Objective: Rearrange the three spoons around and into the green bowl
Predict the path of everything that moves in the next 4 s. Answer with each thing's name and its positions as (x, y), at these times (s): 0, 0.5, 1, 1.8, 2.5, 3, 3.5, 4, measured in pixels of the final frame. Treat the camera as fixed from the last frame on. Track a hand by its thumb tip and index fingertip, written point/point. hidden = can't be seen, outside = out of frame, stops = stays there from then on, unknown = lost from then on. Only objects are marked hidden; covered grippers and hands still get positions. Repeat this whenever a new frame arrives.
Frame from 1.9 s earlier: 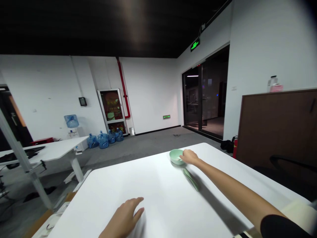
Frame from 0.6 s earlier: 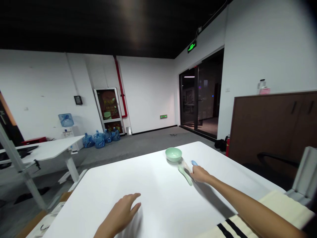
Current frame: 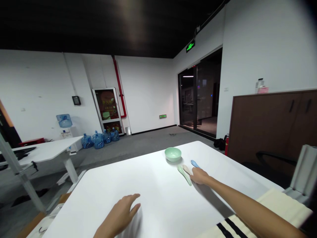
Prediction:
beige spoon: (189, 172) (187, 170) (187, 170) (187, 170) (187, 170) (189, 172) (183, 158) (172, 157)
green spoon: (185, 175) (183, 173) (173, 174) (173, 178) stops
right hand: (192, 176)/(194, 176) (186, 177)/(185, 172) (175, 178)/(177, 178) (179, 167)/(179, 162) (186, 174)/(184, 167) (190, 175)/(193, 172) (187, 162)/(189, 162) (173, 156)/(176, 155)

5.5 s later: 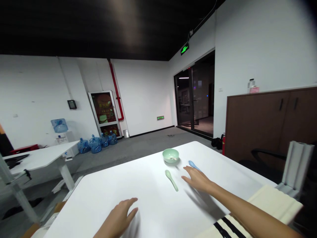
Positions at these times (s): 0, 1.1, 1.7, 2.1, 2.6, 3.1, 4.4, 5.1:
beige spoon: (174, 158) (169, 158) (183, 152) (189, 165) stops
blue spoon: (194, 166) (194, 166) (194, 166) (194, 166) (194, 166) (194, 166) (197, 165) (184, 167)
right hand: (183, 177)/(183, 168) (170, 158)/(173, 157) (187, 156)/(190, 159) (192, 169)/(196, 171) (195, 173)/(196, 173) (196, 174)/(196, 174) (201, 172)/(200, 172) (187, 172)/(187, 171)

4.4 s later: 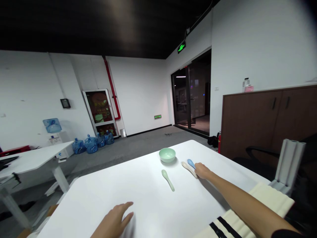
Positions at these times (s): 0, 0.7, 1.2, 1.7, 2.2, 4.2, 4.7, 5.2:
blue spoon: (193, 165) (180, 167) (176, 172) (177, 171) (178, 174) stops
right hand: (198, 171)/(197, 171) (183, 171)/(184, 171) (180, 176)/(180, 176) (180, 177)/(180, 177) (179, 163)/(180, 156) (183, 176)/(181, 163) (188, 164)/(190, 161) (190, 171)/(195, 171)

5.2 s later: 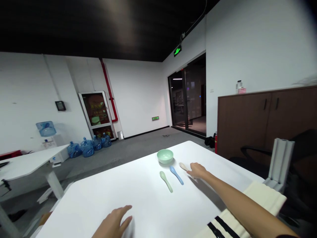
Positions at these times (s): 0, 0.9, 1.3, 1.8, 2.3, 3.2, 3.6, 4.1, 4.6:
beige spoon: (186, 169) (186, 168) (186, 168) (172, 157) (165, 159) stops
right hand: (188, 172)/(192, 172) (191, 176)/(192, 173) (190, 173)/(191, 171) (177, 160)/(180, 161) (168, 158)/(170, 158) (173, 159)/(175, 156) (177, 174)/(178, 164) (176, 171)/(177, 165) (166, 157)/(169, 158)

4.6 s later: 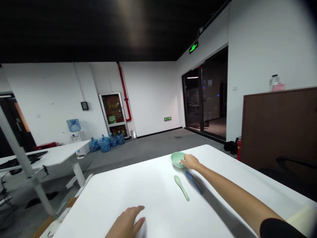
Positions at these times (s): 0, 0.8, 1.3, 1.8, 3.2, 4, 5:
beige spoon: (181, 163) (179, 161) (174, 181) (175, 182) (175, 186) stops
green spoon: (181, 188) (181, 188) (181, 188) (181, 188) (181, 188) (182, 187) (203, 172)
right hand: (182, 160)/(185, 161) (181, 162)/(184, 165) (176, 185)/(181, 189) (177, 186)/(180, 187) (178, 190)/(181, 190) (184, 188)/(185, 187) (206, 174)/(205, 175)

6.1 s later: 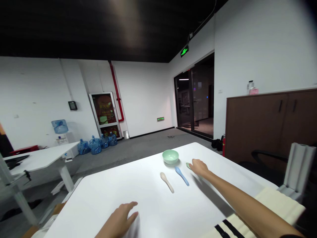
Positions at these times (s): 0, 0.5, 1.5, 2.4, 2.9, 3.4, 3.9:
right hand: (191, 165)/(194, 167) (185, 167)/(185, 160) (186, 176)/(184, 165) stops

